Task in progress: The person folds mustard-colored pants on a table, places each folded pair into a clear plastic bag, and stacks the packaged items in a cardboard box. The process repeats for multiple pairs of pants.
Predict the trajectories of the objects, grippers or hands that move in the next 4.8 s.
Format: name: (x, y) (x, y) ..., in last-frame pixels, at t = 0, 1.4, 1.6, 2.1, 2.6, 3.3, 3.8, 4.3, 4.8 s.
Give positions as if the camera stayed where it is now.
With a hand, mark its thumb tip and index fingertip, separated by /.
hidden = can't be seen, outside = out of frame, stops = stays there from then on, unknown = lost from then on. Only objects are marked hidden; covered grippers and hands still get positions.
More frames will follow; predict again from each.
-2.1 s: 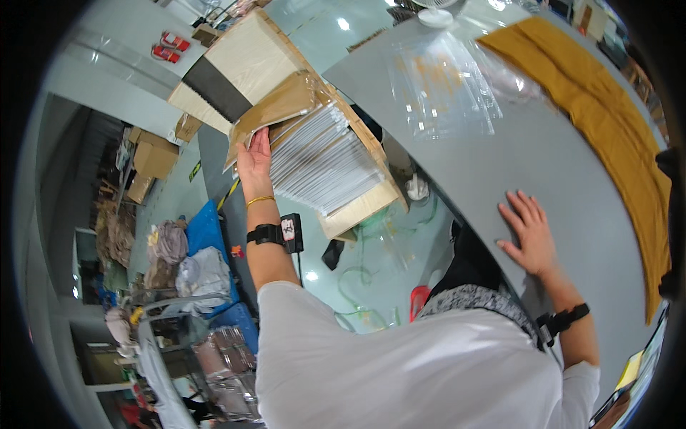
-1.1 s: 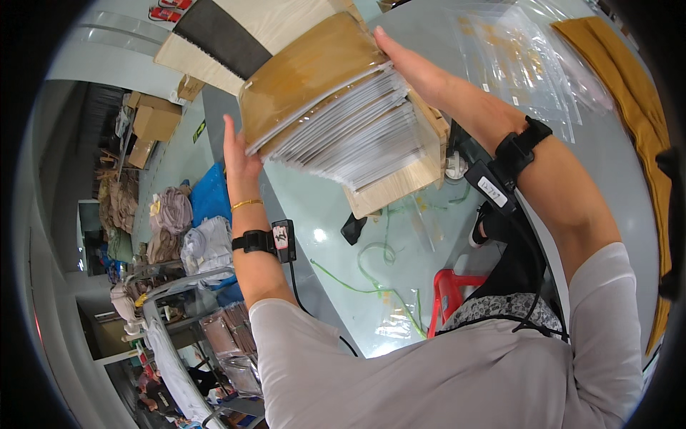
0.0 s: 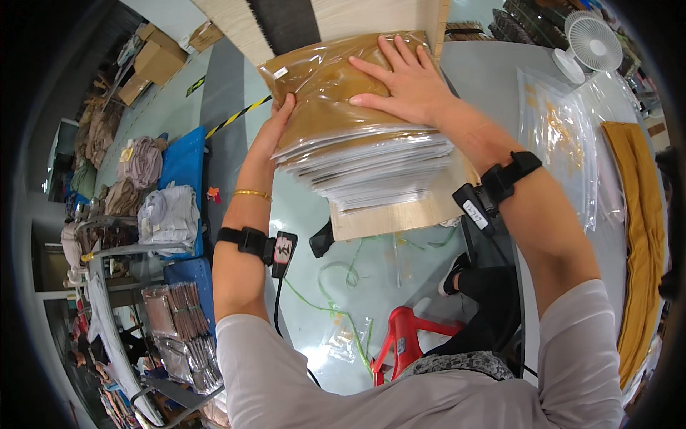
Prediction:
mustard garment packaged in clear bag: (348, 91) (381, 97) stops
mustard fabric garment: (641, 231) (641, 231) (641, 231) (626, 266) (622, 274) (591, 293) (664, 264) (541, 272) (534, 292)
left hand: (291, 93)/(291, 96) (266, 95)/(265, 82) (446, 189)/(448, 185) (595, 296)/(588, 296) (631, 274)/(625, 278) (617, 256)/(616, 252) unknown
right hand: (357, 107)/(357, 61) (581, 293)/(581, 284) (579, 384)/(579, 385) (592, 397)/(597, 394) outside/(583, 427) outside unknown

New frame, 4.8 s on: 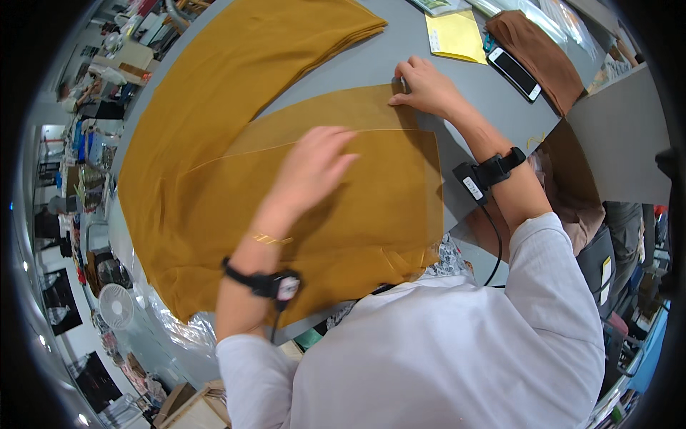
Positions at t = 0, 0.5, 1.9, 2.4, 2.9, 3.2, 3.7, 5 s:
mustard fabric garment: (295, 209) (296, 206) (290, 280) (294, 253) (305, 247) (308, 249) (303, 249) (153, 138)
left hand: (342, 158)/(341, 137) (395, 97)/(394, 98) (305, 370)/(303, 365) (269, 282)/(261, 277) (221, 208)/(219, 211) (229, 183)/(228, 183) (277, 170)/(274, 170) (96, 409)/(87, 404)
right hand: (392, 91)/(403, 78) (419, 79)/(407, 84) (492, 109)/(490, 110) (289, 199)/(285, 197) (296, 231)/(289, 223) (290, 209)/(285, 206) (305, 174)/(301, 172) unknown

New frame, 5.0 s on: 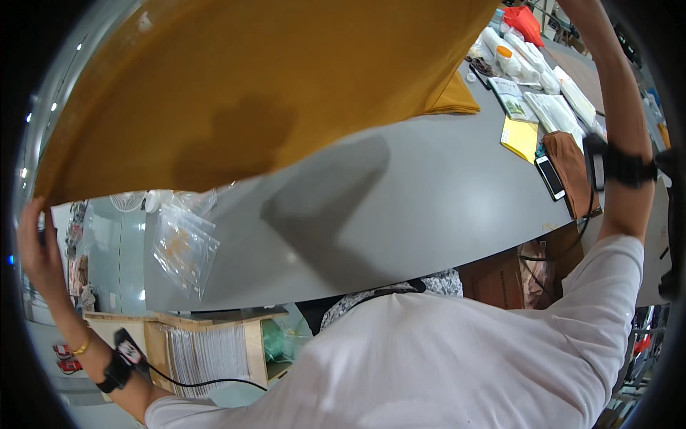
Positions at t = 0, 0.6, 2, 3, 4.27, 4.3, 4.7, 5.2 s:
mustard fabric garment: (268, 86) (158, 94) (343, 220) (348, 181) (340, 219) (341, 218) (339, 214) (357, 194)
right hand: outside outside (471, 262)/(465, 257) (438, 141)/(444, 146) (372, 230)/(365, 189) (375, 229)/(365, 187) (308, 261)/(293, 226) (276, 214)/(256, 196)

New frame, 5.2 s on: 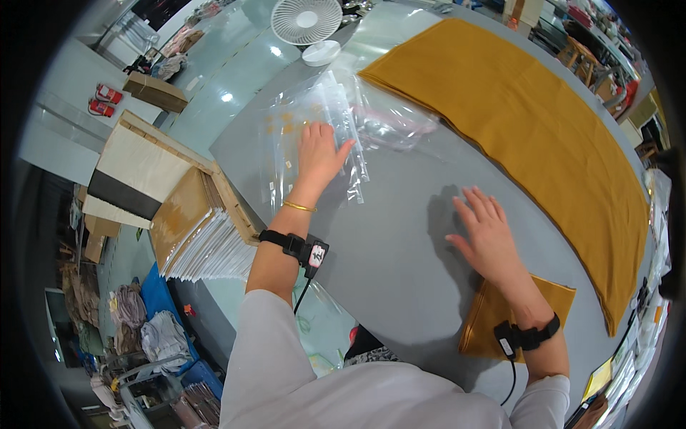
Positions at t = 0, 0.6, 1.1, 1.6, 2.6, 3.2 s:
mustard fabric garment: (514, 320) (514, 320) (514, 320) (514, 320) (513, 306) (501, 328)
clear plastic bag: (311, 145) (402, 233) (426, 398) (470, 401) (554, 199) (474, 248)
left hand: (348, 144)/(332, 135) (395, 251)/(391, 249) (443, 335)/(453, 324) (445, 328)/(444, 321) (493, 254)/(495, 229) (454, 285)/(463, 269)
right hand: (453, 241)/(458, 204) (482, 292)/(484, 268) (461, 352)/(471, 348) (491, 380)/(504, 376) (524, 328)/(550, 307) (496, 322)/(506, 310)

